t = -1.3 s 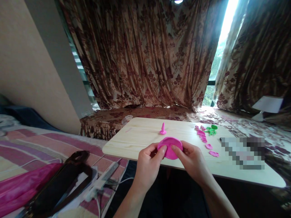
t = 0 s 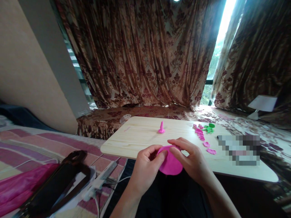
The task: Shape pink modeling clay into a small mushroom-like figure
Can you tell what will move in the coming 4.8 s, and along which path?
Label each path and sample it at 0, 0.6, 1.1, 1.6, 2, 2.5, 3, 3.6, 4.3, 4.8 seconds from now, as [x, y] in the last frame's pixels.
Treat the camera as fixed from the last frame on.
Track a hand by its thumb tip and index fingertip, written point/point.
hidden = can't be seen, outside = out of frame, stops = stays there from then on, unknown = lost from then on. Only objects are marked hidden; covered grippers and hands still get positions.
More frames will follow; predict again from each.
left hand: [166, 151]/[170, 147] [166, 151]/[169, 147] [165, 150]/[167, 147] [168, 154]/[169, 147] [168, 155]/[171, 153] [167, 152]/[169, 146] [168, 153]/[171, 149] [168, 154]/[170, 147] [168, 153]/[171, 150] [166, 153]/[170, 156]
right hand: [171, 148]/[165, 146] [176, 145]/[168, 145] [172, 148]/[168, 144] [172, 150]/[169, 151] [172, 150]/[167, 151] [173, 149]/[169, 145] [173, 148]/[168, 150] [174, 149]/[170, 149] [173, 150]/[170, 153] [174, 148]/[170, 142]

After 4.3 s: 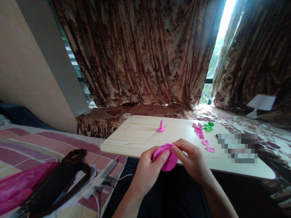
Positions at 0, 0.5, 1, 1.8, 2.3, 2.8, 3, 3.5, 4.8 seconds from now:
pink clay mushroom cap: [166, 157] [166, 157] [167, 158] [167, 160] [169, 162] [169, 161] [168, 159] [167, 157] [168, 151]
left hand: [168, 152]/[170, 148] [166, 152]/[169, 154] [167, 152]/[168, 145] [168, 154]/[170, 156] [168, 153]/[168, 161] [168, 154]/[171, 157] [168, 154]/[170, 147] [167, 151]/[169, 146] [159, 146]/[162, 143]
right hand: [173, 148]/[170, 151] [174, 147]/[169, 141] [172, 148]/[169, 151] [174, 145]/[168, 147] [171, 150]/[167, 148] [175, 146]/[170, 149] [172, 148]/[170, 152] [173, 147]/[168, 141] [179, 149]/[175, 139]

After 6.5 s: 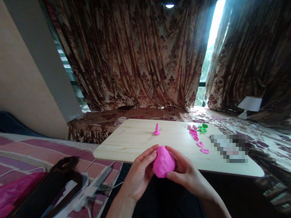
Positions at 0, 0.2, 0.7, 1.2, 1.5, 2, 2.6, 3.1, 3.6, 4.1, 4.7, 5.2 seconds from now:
pink clay mushroom cap: [164, 162] [164, 161] [163, 154] [163, 149] [164, 149] [168, 148] [166, 149] [164, 149] [166, 150] [167, 150] [169, 157] [165, 156]
left hand: [157, 154]/[158, 145] [162, 166]/[162, 145] [162, 158]/[165, 153] [162, 156]/[167, 159] [162, 155]/[159, 142] [170, 154]/[170, 143] [169, 148]/[171, 143] [164, 148]/[168, 142] [165, 149]/[171, 143] [170, 148]/[173, 146] [171, 149]/[175, 150] [165, 150]/[170, 146]
right hand: [169, 176]/[167, 148] [168, 174]/[166, 148] [169, 161]/[166, 148] [170, 152]/[167, 149] [170, 147]/[167, 144] [176, 148]/[173, 137] [177, 148]/[175, 139] [175, 153]/[169, 147] [176, 153]/[170, 145] [175, 152]/[172, 144] [178, 150]/[172, 144] [178, 156]/[168, 151]

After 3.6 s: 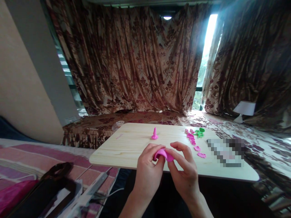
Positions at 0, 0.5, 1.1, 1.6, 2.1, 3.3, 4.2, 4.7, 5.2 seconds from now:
pink clay mushroom cap: [163, 155] [164, 155] [165, 162] [161, 161] [160, 156] [162, 160] [163, 159] [162, 160] [164, 165]
left hand: [162, 154]/[167, 148] [166, 153]/[169, 150] [167, 154]/[171, 155] [161, 154]/[167, 151] [160, 157]/[165, 149] [159, 160]/[167, 149] [161, 157]/[165, 147] [160, 157]/[164, 147] [163, 161]/[170, 152]
right hand: [172, 157]/[166, 150] [171, 156]/[167, 149] [174, 155]/[168, 149] [174, 160]/[164, 156] [170, 160]/[164, 156] [173, 160]/[171, 157] [176, 157]/[178, 146] [175, 161]/[176, 150] [174, 158]/[169, 155]

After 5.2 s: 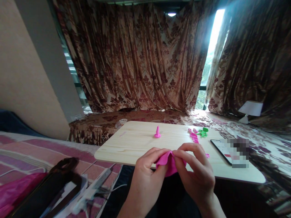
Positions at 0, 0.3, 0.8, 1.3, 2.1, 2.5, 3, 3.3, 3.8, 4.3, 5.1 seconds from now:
pink clay mushroom cap: [169, 162] [167, 160] [167, 164] [168, 164] [165, 157] [164, 160] [165, 160] [164, 159] [164, 160] [162, 158] [161, 163]
left hand: [168, 159]/[175, 150] [164, 154]/[166, 146] [165, 155]/[167, 146] [167, 155]/[170, 148] [162, 149]/[165, 144] [165, 151]/[167, 147] [165, 155]/[171, 148] [161, 152]/[166, 147] [165, 153]/[170, 144] [162, 151]/[166, 143] [163, 153]/[170, 150]
right hand: [178, 156]/[174, 153] [177, 159]/[180, 145] [175, 157]/[170, 154] [175, 156]/[169, 152] [174, 153]/[175, 140] [172, 155]/[167, 154] [172, 154]/[168, 149] [172, 156]/[169, 146] [171, 154]/[165, 148] [170, 151]/[165, 149] [169, 158]/[160, 149]

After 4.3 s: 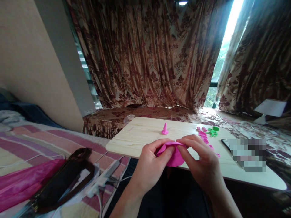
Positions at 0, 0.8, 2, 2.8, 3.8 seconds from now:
pink clay mushroom cap: [173, 153] [172, 159] [170, 162] [176, 155] [171, 152]
left hand: [173, 146]/[177, 139] [174, 149]/[182, 146] [172, 150]/[181, 145] [174, 147]/[179, 142] [173, 150]/[176, 143]
right hand: [181, 147]/[176, 144] [181, 154]/[172, 144] [176, 152]/[165, 146] [185, 150]/[182, 138] [183, 153]/[185, 135]

